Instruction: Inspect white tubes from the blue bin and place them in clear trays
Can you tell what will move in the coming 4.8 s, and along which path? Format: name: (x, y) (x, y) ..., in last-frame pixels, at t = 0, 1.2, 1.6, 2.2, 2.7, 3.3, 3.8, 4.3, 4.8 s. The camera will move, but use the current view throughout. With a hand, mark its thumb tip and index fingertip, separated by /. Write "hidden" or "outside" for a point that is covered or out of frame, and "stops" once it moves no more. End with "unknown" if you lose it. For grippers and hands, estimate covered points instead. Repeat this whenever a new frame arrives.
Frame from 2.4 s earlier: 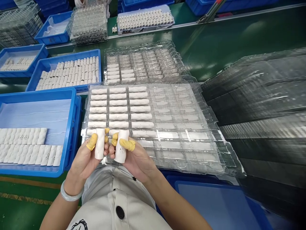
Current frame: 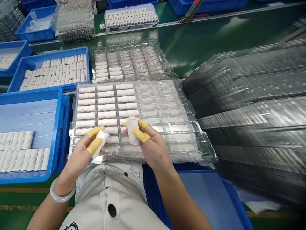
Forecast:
white tube: (99, 144) (85, 149) (85, 149) (85, 149) (85, 149) hidden hidden hidden hidden
white tube: (133, 130) (104, 149) (99, 150) (99, 150) (99, 150) hidden hidden hidden hidden
white tube: hidden hidden (54, 139) (56, 118) (44, 125) (94, 144) (91, 145) (90, 143) (88, 143)
white tube: hidden (56, 112) (56, 112) (58, 113) (47, 117) (104, 141) (99, 143) (101, 151) (100, 148)
left hand: (103, 137)/(104, 129) (56, 132)/(56, 128) (61, 130)/(60, 130) (62, 109)/(62, 111) (51, 114)/(55, 115) (95, 148)/(98, 132) (93, 148)/(93, 133) (93, 147)/(92, 131) (91, 147)/(90, 131)
right hand: (132, 128)/(128, 120) (115, 148)/(111, 143) (110, 146)/(106, 142) (104, 147)/(97, 144) (96, 145)/(90, 137) (103, 143)/(98, 134) (99, 144)/(95, 131) (100, 149)/(95, 140) (102, 147)/(98, 139)

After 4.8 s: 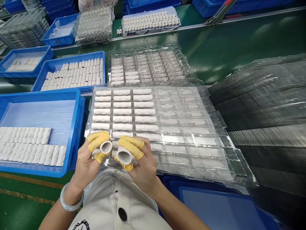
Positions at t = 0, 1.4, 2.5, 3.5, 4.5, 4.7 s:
white tube: (124, 155) (125, 143) (125, 148) (126, 149) (128, 149) (134, 150)
left hand: (107, 151)/(109, 136) (98, 139)/(108, 135) (101, 134)/(111, 133) (103, 134)/(115, 133) (103, 134)/(115, 135) (104, 136)/(116, 137)
right hand: (120, 153)/(118, 145) (123, 132)/(117, 137) (123, 136)/(117, 136) (127, 134)/(115, 128) (129, 134)/(118, 135) (130, 137)/(122, 144)

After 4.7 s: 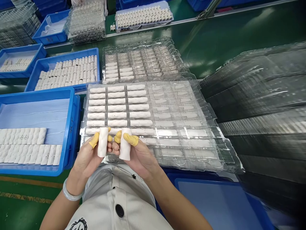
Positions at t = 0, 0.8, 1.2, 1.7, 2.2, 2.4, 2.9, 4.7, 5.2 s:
white tube: (103, 142) (100, 139) (104, 141) (102, 140) (101, 140) (103, 141) (103, 139) hidden (150, 152)
white tube: (125, 144) (119, 142) (124, 144) (119, 141) (119, 142) (123, 144) (122, 142) (176, 153) (176, 153)
white tube: (35, 136) (35, 136) (35, 136) (35, 136) (35, 136) (35, 136) (35, 136) (37, 135) (44, 142)
white tube: (42, 136) (42, 136) (42, 136) (42, 136) (42, 136) (42, 136) (42, 136) (43, 134) (57, 139)
left hand: (99, 133)/(110, 133) (97, 130)/(110, 131) (101, 132)/(113, 134) (98, 131)/(111, 133) (99, 131)/(110, 133) (99, 131)/(112, 135) (102, 133)/(112, 134) (51, 135)/(43, 132) (69, 136)/(76, 137)
right hand: (123, 132)/(116, 139) (123, 129)/(111, 127) (122, 133)/(115, 139) (125, 127)/(110, 130) (120, 133)/(112, 134) (119, 134)/(114, 138) (126, 129)/(115, 128) (125, 151)/(118, 142) (105, 152)/(99, 144)

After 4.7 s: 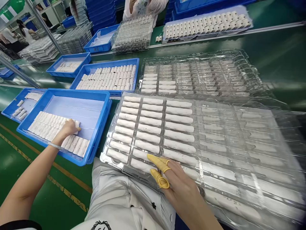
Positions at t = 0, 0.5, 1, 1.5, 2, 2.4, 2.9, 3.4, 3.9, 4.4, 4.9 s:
white tube: (72, 125) (92, 137) (133, 157) (134, 158) (135, 158) (133, 163) (131, 151) (132, 150) (133, 153) (135, 154) (132, 154)
white tube: (76, 126) (101, 137) (151, 161) (152, 162) (153, 162) (148, 165) (153, 159) (153, 158) (156, 162) (160, 162) (156, 161)
left hand: (80, 128)/(74, 123) (102, 136)/(104, 137) (133, 161)/(140, 148) (133, 163)/(139, 147) (133, 162)/(141, 147) (133, 160)/(135, 150) (123, 142)/(133, 144) (123, 143)/(133, 145) (125, 143)/(134, 144) (130, 141)/(147, 147) (129, 140)/(142, 144)
right hand: (154, 171)/(148, 159) (131, 164)/(125, 152) (141, 161)/(144, 150) (141, 161)/(143, 148) (144, 161)/(143, 148) (137, 165)/(138, 153) (148, 147)/(142, 151) (148, 145)/(142, 150) (154, 150)/(141, 149) (160, 148)/(142, 143) (157, 147)/(141, 143)

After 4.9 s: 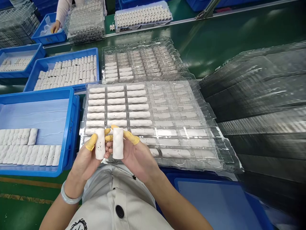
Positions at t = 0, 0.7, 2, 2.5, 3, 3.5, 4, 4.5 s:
white tube: (100, 144) (101, 144) (100, 142) (100, 143) (101, 144) (104, 145) (107, 142) (164, 127)
white tube: (118, 143) (121, 148) (120, 145) (121, 148) (124, 148) (126, 147) (126, 145) (175, 144)
left hand: (98, 131)/(110, 131) (98, 133)/(110, 136) (99, 131)/(109, 132) (97, 131)/(110, 133) (100, 132)/(111, 133) (101, 133)/(114, 137) (104, 132)/(117, 135) (167, 133)/(171, 132)
right hand: (123, 129)/(108, 130) (122, 131)/(109, 138) (121, 133)/(113, 130) (124, 130)/(112, 128) (123, 135)/(120, 136) (128, 128)/(114, 131) (130, 138)/(120, 126) (182, 150)/(170, 136)

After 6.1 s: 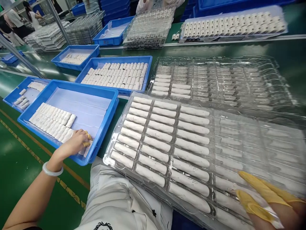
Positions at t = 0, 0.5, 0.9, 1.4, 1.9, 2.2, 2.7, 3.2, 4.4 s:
white tube: (83, 147) (104, 164) (142, 154) (147, 170) (150, 198) (149, 210) (134, 182) (130, 171) (136, 172)
white tube: (88, 148) (113, 156) (158, 166) (165, 186) (172, 214) (171, 229) (167, 214) (154, 196) (163, 195)
left hand: (91, 144)/(92, 143) (102, 149)/(105, 149) (142, 161)/(143, 141) (142, 173)/(153, 160) (144, 196)/(158, 193) (142, 208)/(155, 207) (128, 169)/(139, 174) (122, 164)/(137, 165) (129, 160)/(141, 165)

